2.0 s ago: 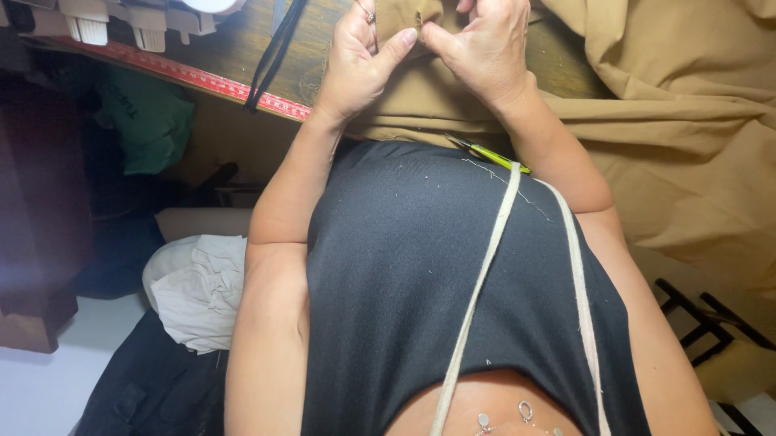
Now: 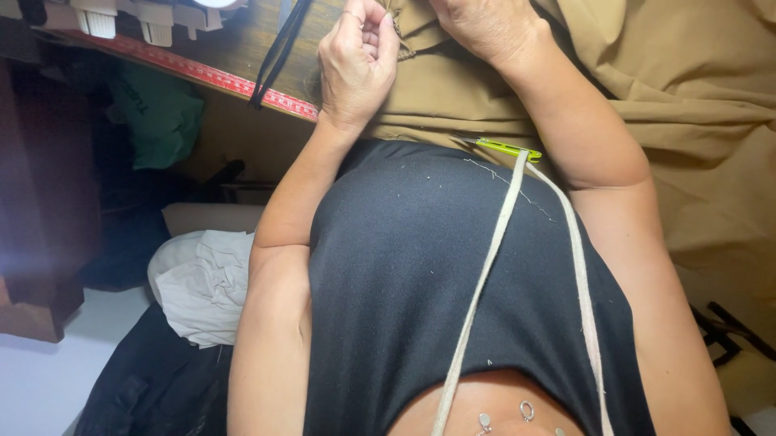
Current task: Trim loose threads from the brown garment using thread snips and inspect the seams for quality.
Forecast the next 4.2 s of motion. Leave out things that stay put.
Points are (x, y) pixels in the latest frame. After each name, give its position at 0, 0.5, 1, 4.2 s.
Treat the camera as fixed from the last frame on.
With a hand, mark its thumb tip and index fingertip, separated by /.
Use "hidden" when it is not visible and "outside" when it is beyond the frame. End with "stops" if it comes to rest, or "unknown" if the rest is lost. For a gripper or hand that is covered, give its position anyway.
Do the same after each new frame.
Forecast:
brown garment: (661, 115) (665, 113) (661, 115) (675, 125)
left hand: (385, 18)/(383, 28) (385, 24)/(391, 2) (386, 9)/(374, 25) (420, 17)/(430, 4)

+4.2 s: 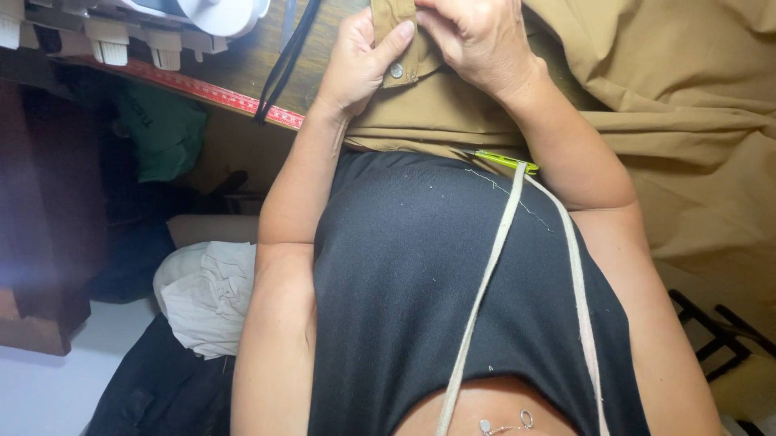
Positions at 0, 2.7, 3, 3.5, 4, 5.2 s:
brown garment: (661, 124) (642, 118) (648, 117) (647, 116) (644, 115) (635, 108)
left hand: (409, 25)/(419, 12) (385, 23)/(362, 21) (398, 26)/(373, 2) (402, 32)/outside (401, 38)/(399, 11) (401, 45)/(394, 36)

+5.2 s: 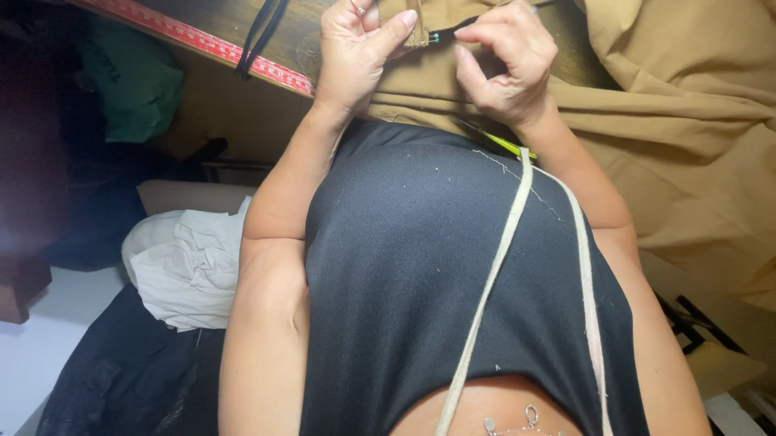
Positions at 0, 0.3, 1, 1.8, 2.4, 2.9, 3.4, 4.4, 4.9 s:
brown garment: (657, 104) (659, 106) (657, 105) (661, 99) (661, 100) (657, 94) (653, 93) stops
left hand: (413, 15)/(406, 3) (418, 8)/(397, 14) (423, 9)/(426, 4) (419, 7)/outside (416, 5)/outside (419, 3)/outside (408, 4)/outside (396, 37)/(389, 34) unknown
right hand: (457, 41)/(461, 28) (437, 42)/(447, 33) (445, 28)/(452, 36) unknown

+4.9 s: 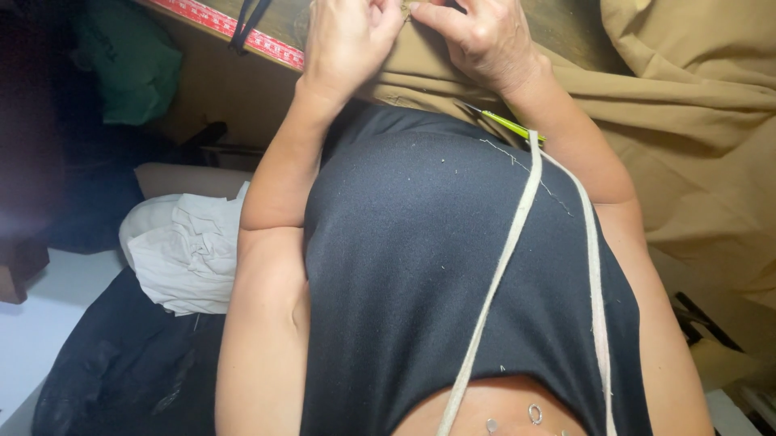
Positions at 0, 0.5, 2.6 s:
brown garment: (664, 88) (662, 88) (646, 91)

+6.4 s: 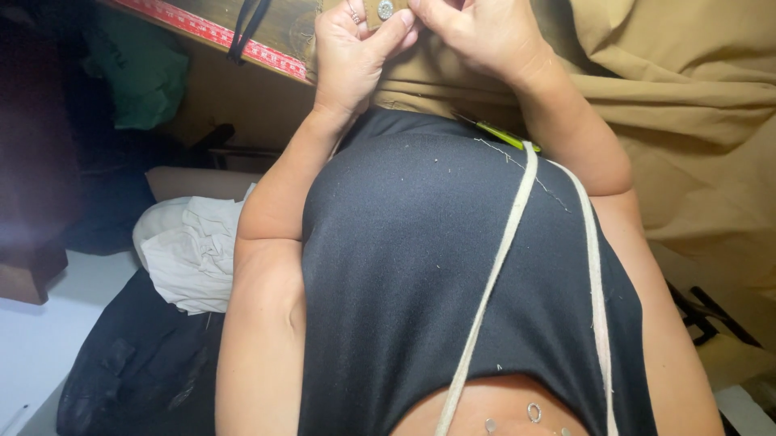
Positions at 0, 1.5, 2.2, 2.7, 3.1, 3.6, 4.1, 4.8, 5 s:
brown garment: (661, 93) (668, 110) (665, 86) (673, 94) (670, 93) (670, 90) (669, 92) (662, 97) (660, 97)
yellow-green thread snips: (500, 134) (487, 34) (475, 29) (476, 22) (483, 19) (482, 13) (498, 32) hidden hidden
left hand: (410, 16)/(409, 8) (421, 26)/(419, 21) (418, 8)/(423, 23) outside/(387, 36) (436, 23)/(415, 25) (439, 24)/(435, 14) (439, 23)/(415, 28) outside/(385, 43) outside/(417, 30)
right hand: outside/(459, 16) (488, 41)/(487, 33) (475, 32)/(468, 29) (473, 26)/(474, 35) (480, 22)/(482, 37) (476, 14)/(490, 21) (499, 33)/(497, 37) (434, 9)/(424, 12) (434, 9)/(440, 19)

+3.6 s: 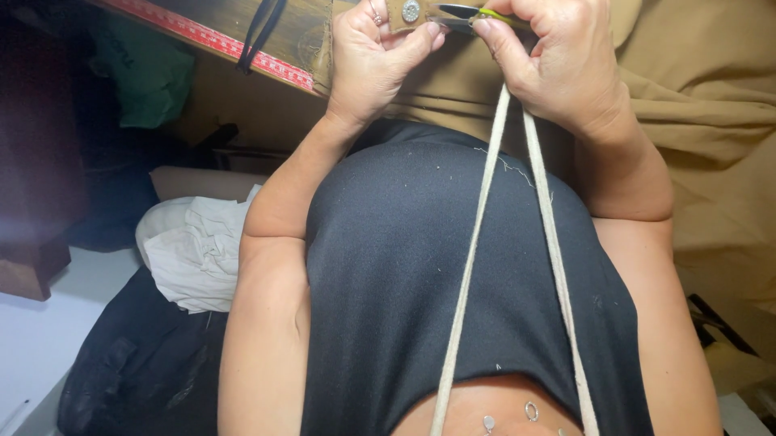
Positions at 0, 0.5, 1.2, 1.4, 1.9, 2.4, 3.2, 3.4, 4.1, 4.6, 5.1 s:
yellow-green thread snips: (483, 19) (499, 39) hidden hidden hidden (481, 121) stops
left hand: (440, 29)/(436, 20) (440, 28)/(416, 33) outside/(384, 48) outside/(417, 35) outside/(412, 38) outside/(415, 18) (423, 10)/(425, 24) (426, 11)/(409, 37) (424, 9)/(428, 33) (429, 18)/(425, 23) (430, 17)/(403, 44)
right hand: (477, 20)/(491, 27) (500, 40)/(498, 43) (434, 15)/(424, 18) (435, 14)/(440, 24) (427, 14)/(434, 21) (434, 48)/(441, 50) (491, 29)/(500, 29) (507, 67)/(521, 59) (518, 53)/(526, 49) (447, 13)/(458, 27) (443, 19)/(446, 34)

